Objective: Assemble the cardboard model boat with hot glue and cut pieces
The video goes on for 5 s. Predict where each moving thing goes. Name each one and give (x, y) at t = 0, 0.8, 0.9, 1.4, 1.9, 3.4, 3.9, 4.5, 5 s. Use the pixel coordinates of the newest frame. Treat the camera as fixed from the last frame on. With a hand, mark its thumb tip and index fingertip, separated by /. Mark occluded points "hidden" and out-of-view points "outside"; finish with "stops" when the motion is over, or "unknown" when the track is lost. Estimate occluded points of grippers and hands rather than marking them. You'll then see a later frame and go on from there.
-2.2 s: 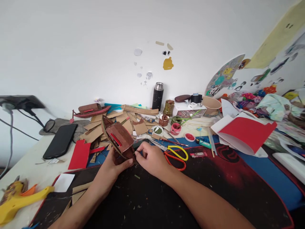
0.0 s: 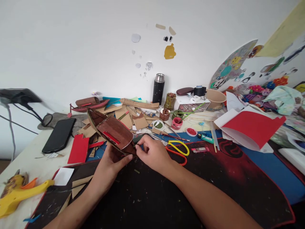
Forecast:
right hand: (137, 147)/(138, 147) (137, 147)/(137, 147) (137, 147)/(138, 147) (137, 147)/(138, 148) (137, 147)/(139, 148) (137, 146)/(139, 147) (139, 141)/(142, 143) (137, 146)/(139, 147) (137, 146)/(139, 148)

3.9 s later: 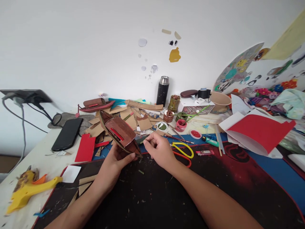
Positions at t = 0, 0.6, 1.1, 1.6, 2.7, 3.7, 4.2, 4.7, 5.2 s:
small thin cardboard strip: (142, 142) (139, 146) stops
right hand: (144, 142)/(146, 144) (142, 147)/(144, 148) (141, 147)/(144, 149) stops

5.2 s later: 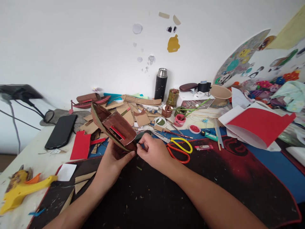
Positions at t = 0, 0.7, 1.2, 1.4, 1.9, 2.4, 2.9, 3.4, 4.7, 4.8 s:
brown cardboard model boat: (116, 130) (116, 129) (117, 130) (116, 130) (113, 130) (112, 129) (113, 129) (113, 129) (99, 126) (98, 125)
left hand: (137, 150)/(128, 139) (137, 150)/(128, 139) (136, 150)/(127, 139) (136, 150)/(127, 139) (135, 149)/(126, 139) (135, 149)/(125, 138) (136, 148)/(126, 138) (136, 149)/(126, 139) (126, 141)/(117, 134) (126, 141)/(117, 133)
right hand: (138, 146)/(139, 145) (138, 146)/(141, 147) (137, 146)/(141, 147) (138, 146)/(141, 146) (137, 144)/(139, 144) (137, 141)/(138, 143) (138, 139)/(139, 142) (138, 139)/(140, 142) (138, 168)/(140, 166) (137, 169)/(139, 168)

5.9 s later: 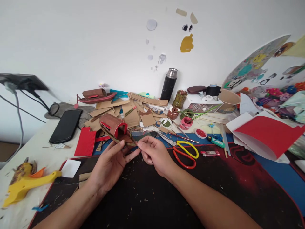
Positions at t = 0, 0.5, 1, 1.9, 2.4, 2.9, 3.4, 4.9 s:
brown cardboard model boat: (113, 127) (113, 127) (111, 126) (99, 130) (99, 131) (101, 134) (104, 133) (114, 128)
small olive cardboard strip: (136, 144) (137, 144) (137, 147) (140, 145) (139, 146) (137, 148) (137, 149) (138, 152)
left hand: (126, 139)/(125, 139) (125, 139)/(125, 139) (128, 139)/(125, 136) (139, 148)/(132, 140) (139, 148)/(130, 142) (138, 151)/(133, 147) (140, 152)/(134, 148) (138, 155)/(131, 146)
right hand: (137, 142)/(139, 146) (138, 141)/(140, 145) (138, 146)/(141, 147) (141, 143)/(145, 147) (141, 145)/(141, 146) (139, 149)/(138, 149) (140, 149)/(138, 150) (141, 156)/(139, 156)

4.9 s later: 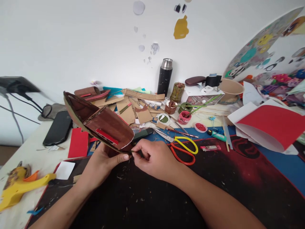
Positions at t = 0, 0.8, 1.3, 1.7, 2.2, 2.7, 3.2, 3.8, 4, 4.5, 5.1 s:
brown cardboard model boat: (104, 127) (102, 126) (105, 126) (105, 126) (107, 125) (118, 122) (131, 134) (135, 145) (138, 139) (134, 131) (127, 134)
small olive cardboard strip: (131, 151) (131, 150) (130, 151) (131, 151) (131, 151) (139, 139) (157, 120) hidden hidden hidden hidden
left hand: (131, 155)/(125, 144) (126, 149)/(125, 143) (128, 152)/(128, 144) (130, 152)/(129, 145) (130, 150)/(129, 143) (123, 141)/(127, 134) (116, 144)/(129, 158) (121, 150)/(130, 169) (118, 144)/(130, 158) (89, 131)/(129, 132) (99, 124)/(114, 124)
right hand: (135, 155)/(133, 155) (135, 154)/(134, 153) (135, 155)/(134, 154) (134, 155)/(134, 154) (134, 154)/(133, 152) (142, 139)/(144, 141) (160, 119)/(163, 123) (158, 120)/(158, 122) (159, 119)/(160, 122) (159, 119)/(161, 121) (157, 120)/(159, 122)

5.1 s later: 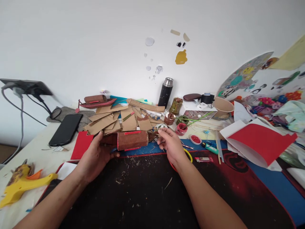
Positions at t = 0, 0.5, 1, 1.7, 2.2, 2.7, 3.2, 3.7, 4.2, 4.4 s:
brown cardboard model boat: (130, 140) (127, 143) (126, 143) (127, 142) (133, 162) (126, 173) (124, 172) (125, 174) (132, 168) (133, 174)
small olive cardboard strip: hidden (154, 132) (154, 133) (156, 132) (146, 135) (123, 139) (122, 141) (124, 138) (121, 139) (118, 145)
left hand: (106, 130)/(118, 130) (107, 130)/(116, 131) (104, 133)/(116, 130) (105, 132)/(116, 130) (118, 136)/(128, 141) (113, 134)/(128, 138) (111, 132)/(127, 135) (111, 132)/(128, 136) (113, 134)/(129, 143) (116, 135)/(131, 149)
right hand: (157, 130)/(159, 132) (158, 130)/(159, 135) (156, 130)/(159, 135) (158, 130)/(161, 136) (148, 132)/(152, 139) (124, 137)/(129, 140) (124, 139)/(127, 141) (125, 135)/(131, 139) (122, 137)/(127, 141) (119, 143)/(124, 147)

